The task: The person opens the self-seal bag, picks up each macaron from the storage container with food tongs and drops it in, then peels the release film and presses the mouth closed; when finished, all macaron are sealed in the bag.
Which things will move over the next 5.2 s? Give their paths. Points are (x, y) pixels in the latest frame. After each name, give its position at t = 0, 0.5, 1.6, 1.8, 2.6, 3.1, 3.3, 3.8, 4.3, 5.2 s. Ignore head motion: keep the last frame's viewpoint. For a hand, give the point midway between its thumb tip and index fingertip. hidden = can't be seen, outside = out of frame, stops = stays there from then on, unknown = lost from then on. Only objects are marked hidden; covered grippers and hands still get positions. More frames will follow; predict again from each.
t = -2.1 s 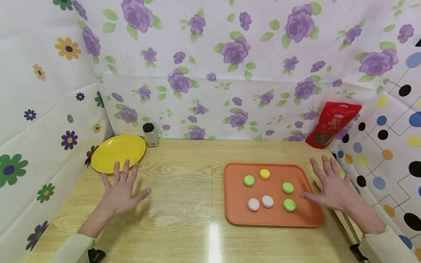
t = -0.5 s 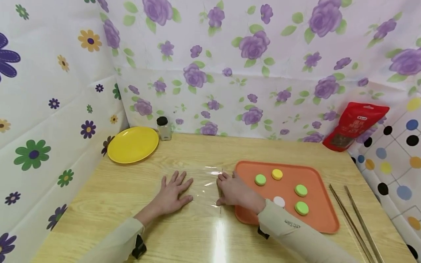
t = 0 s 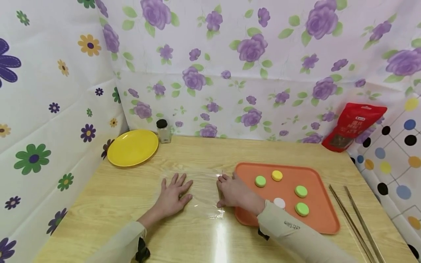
clear self-seal plastic bag: (192, 194) (192, 190) (193, 186) stops
metal food tongs: (356, 224) (356, 224) (356, 224) (356, 224) (360, 224) (362, 218) (358, 217) (351, 216) (348, 213) (329, 201)
green macaron: (301, 191) (301, 191) (301, 191) (301, 191) (301, 191) (301, 191) (301, 191) (301, 191) (302, 190) (284, 184)
right hand: (214, 192) (214, 191) (226, 186) (256, 184) (349, 211) (351, 209) (346, 208) (335, 207) (329, 203) (311, 194)

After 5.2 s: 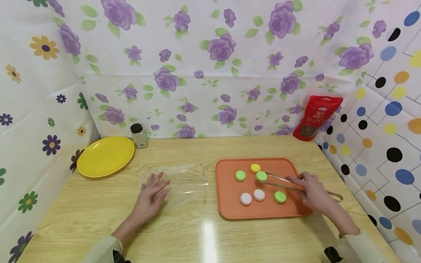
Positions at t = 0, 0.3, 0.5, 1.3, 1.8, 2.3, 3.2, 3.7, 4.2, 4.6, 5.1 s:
metal food tongs: (301, 187) (272, 181) (251, 180) (200, 185) (192, 187) (216, 182) (314, 196) (323, 202) (321, 202) (321, 202) (317, 199)
green macaron: (261, 176) (235, 176) (214, 178) (167, 195) (165, 199) (164, 203) stops
right hand: (285, 182) (260, 179) (239, 178) (192, 186) (187, 190) (212, 181) (302, 193) (309, 199) (307, 199) (307, 199) (302, 196)

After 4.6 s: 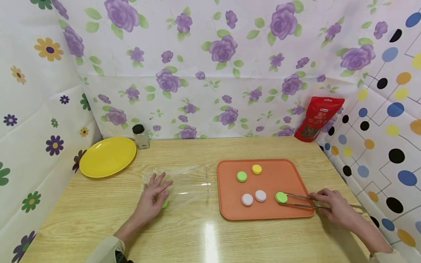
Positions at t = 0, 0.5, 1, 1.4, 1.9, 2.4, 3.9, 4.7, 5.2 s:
metal food tongs: (322, 203) (318, 200) (286, 188) (251, 179) (219, 179) (204, 183) (304, 191) (291, 176) (291, 176)
green macaron: (281, 197) (276, 193) (248, 185) (215, 183) (185, 185) (172, 188) hidden hidden hidden
right hand: (309, 200) (304, 197) (273, 186) (241, 179) (212, 179) (196, 182) (290, 187) (280, 173) (279, 172)

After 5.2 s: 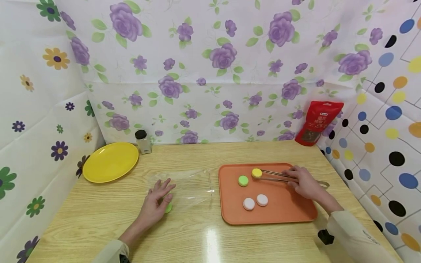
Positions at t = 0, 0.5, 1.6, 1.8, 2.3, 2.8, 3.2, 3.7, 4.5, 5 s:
metal food tongs: (292, 180) (274, 178) (215, 183) (209, 183) (202, 183) (228, 183) (270, 188) (299, 198) (303, 206) (303, 206)
yellow macaron: (257, 172) (238, 176) (181, 184) (176, 183) (171, 182) stops
right hand: (280, 176) (263, 177) (207, 181) (201, 182) (195, 181) (219, 182) (258, 186) (285, 195) (289, 203) (288, 202)

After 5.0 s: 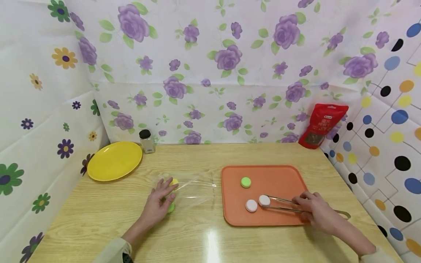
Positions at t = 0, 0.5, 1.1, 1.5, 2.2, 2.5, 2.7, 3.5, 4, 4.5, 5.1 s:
metal food tongs: (306, 208) (279, 194) (236, 186) (219, 189) (213, 191) (224, 190) (243, 190) (288, 190) (280, 189) (281, 190) (262, 188)
pale pink macaron: (264, 200) (240, 190) (202, 189) (186, 198) (180, 204) stops
green macaron: (246, 182) (246, 182) (246, 182) (246, 182) (246, 182) (246, 182) (246, 182) (246, 182) (246, 182) (246, 182) (227, 184)
right hand: (291, 204) (268, 191) (230, 186) (213, 189) (207, 193) (219, 189) (235, 188) (276, 187) (269, 187) (269, 186) (251, 185)

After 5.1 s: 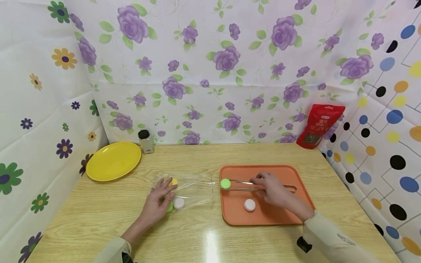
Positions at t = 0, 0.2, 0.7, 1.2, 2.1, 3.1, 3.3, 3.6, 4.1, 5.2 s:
metal food tongs: (261, 187) (248, 186) (221, 185) (213, 186) (237, 187) (287, 204) (289, 205) (290, 208) (288, 208) (260, 195)
green macaron: (225, 183) (213, 186) (187, 189) (179, 191) stops
pale pink macaron: (249, 205) (249, 205) (249, 205) (249, 205) (249, 205) (249, 205) (249, 205) (249, 205) (250, 205) (223, 193)
right hand: (249, 185) (237, 185) (213, 185) (204, 186) (229, 186) (274, 199) (276, 201) (276, 203) (274, 204) (247, 192)

